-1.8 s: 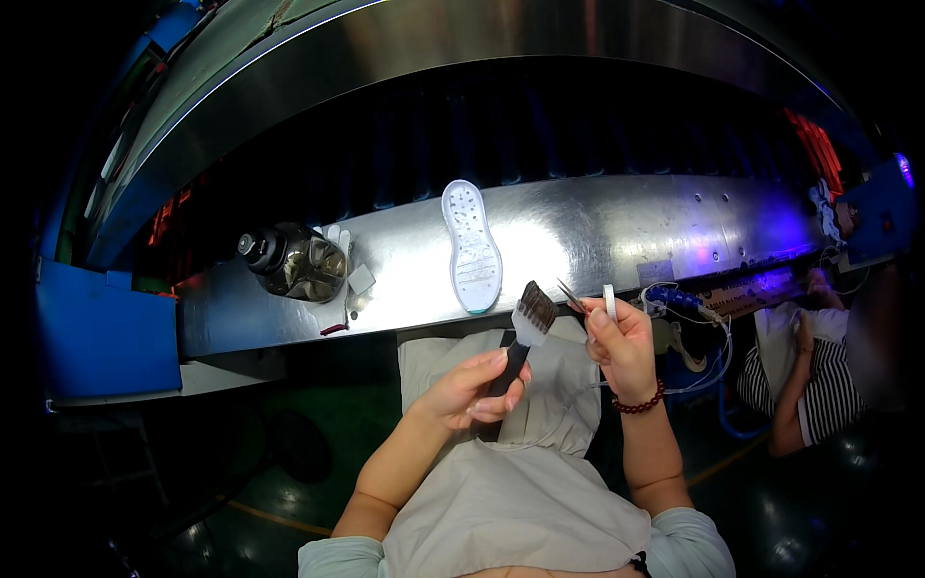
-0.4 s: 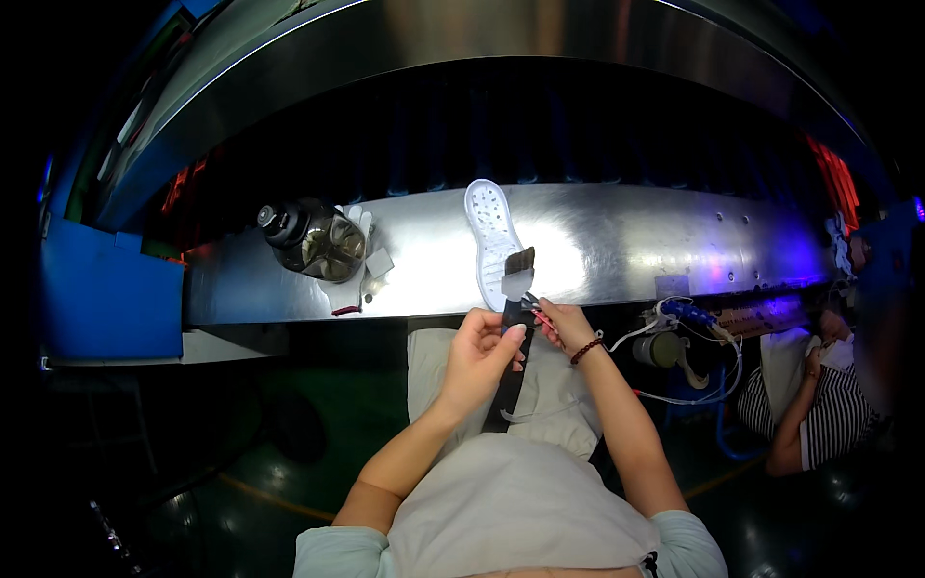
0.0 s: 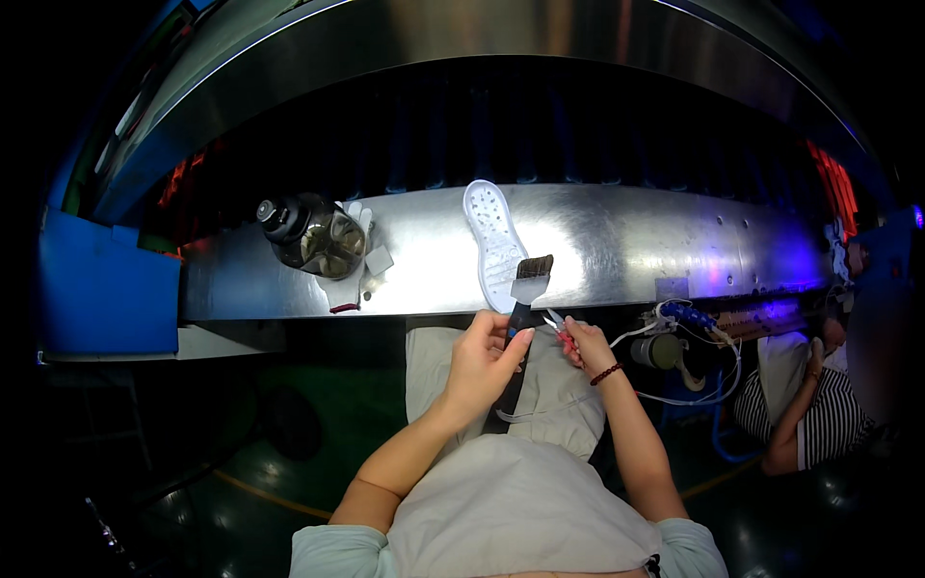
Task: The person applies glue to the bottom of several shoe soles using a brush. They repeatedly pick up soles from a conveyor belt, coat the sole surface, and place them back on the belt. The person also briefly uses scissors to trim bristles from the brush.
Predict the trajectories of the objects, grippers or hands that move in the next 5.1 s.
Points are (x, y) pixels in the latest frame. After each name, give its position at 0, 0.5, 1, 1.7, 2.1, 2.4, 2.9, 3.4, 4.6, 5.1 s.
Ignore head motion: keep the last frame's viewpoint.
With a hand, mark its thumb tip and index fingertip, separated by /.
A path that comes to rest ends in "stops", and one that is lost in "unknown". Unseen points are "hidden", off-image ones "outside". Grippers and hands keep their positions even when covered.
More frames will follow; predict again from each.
black-handled glue brush: (519, 318) (521, 323) (525, 326) (525, 327) (523, 327) (525, 326) (522, 322) (491, 303) stops
red-handled thread snips: (562, 329) (553, 320) (585, 313) (592, 317) (585, 317) (586, 316) (597, 314) (665, 366) hidden hidden
left hand: (529, 336)/(517, 329) (530, 339)/(515, 332) (530, 342)/(514, 332) (533, 344)/(514, 334) (532, 344)/(513, 335) (533, 345)/(514, 334) (530, 340)/(512, 331) (501, 314)/(492, 313) stops
right hand: (565, 318)/(559, 338) (551, 316)/(547, 325) (580, 321)/(574, 320) (586, 324)/(579, 324) (579, 324)/(575, 327) (579, 324)/(574, 326) (590, 320)/(584, 321) (662, 367)/(661, 358) (693, 330)/(697, 332) (681, 299)/(678, 309)

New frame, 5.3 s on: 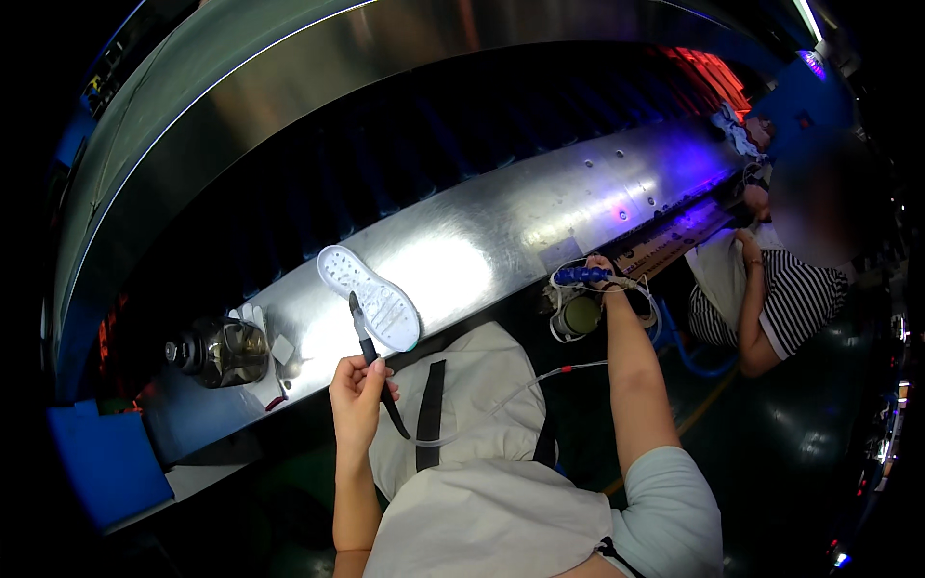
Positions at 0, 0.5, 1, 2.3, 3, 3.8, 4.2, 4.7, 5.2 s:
black-handled glue brush: (369, 350) (374, 348) (371, 349) hidden (367, 348) (461, 273) (527, 281) (566, 312) (606, 342)
white shoe sole: (370, 296) (370, 296) (370, 296) (370, 296) (370, 296) (370, 296) (374, 296) (436, 258) (473, 238)
right hand: (580, 257)/(579, 264) (586, 266)/(587, 258) (582, 272)/(583, 266) (588, 337)/(590, 336) (598, 286)/(604, 292) (492, 323)/(483, 322) (570, 311)/(553, 320) (617, 339)/(597, 353) (647, 363)/(632, 376)

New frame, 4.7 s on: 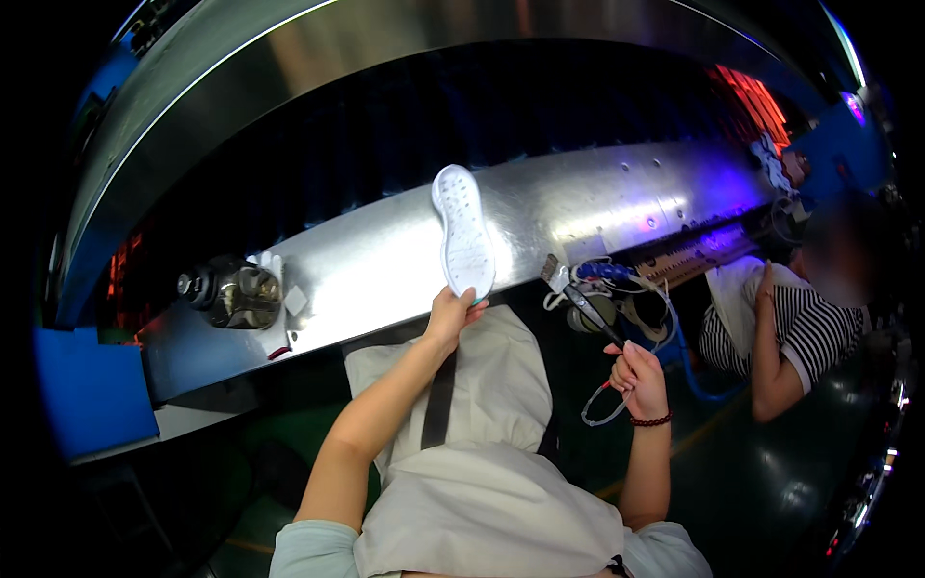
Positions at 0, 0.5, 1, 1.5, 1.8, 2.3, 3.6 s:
black-handled glue brush: (584, 306) (618, 344) (633, 357) (610, 334) (604, 325) (606, 336) hidden
white shoe sole: (464, 234) (505, 219) stops
round olive-green cup lid: (597, 312) (597, 312) (598, 314) (570, 295) (569, 299) (598, 318) hidden
left hand: (473, 290)/(475, 288) (556, 326)/(544, 318) (584, 336)/(604, 304) (569, 304)/(558, 295) (570, 309)/(559, 291) (586, 341)/(603, 303) (261, 276)/(248, 249)
right hand: (630, 342)/(608, 352) (655, 373)/(637, 382) (659, 386)/(645, 393) (640, 362)/(635, 371) (610, 336)/(616, 331) (604, 342)/(615, 328) (575, 328)/(609, 289)

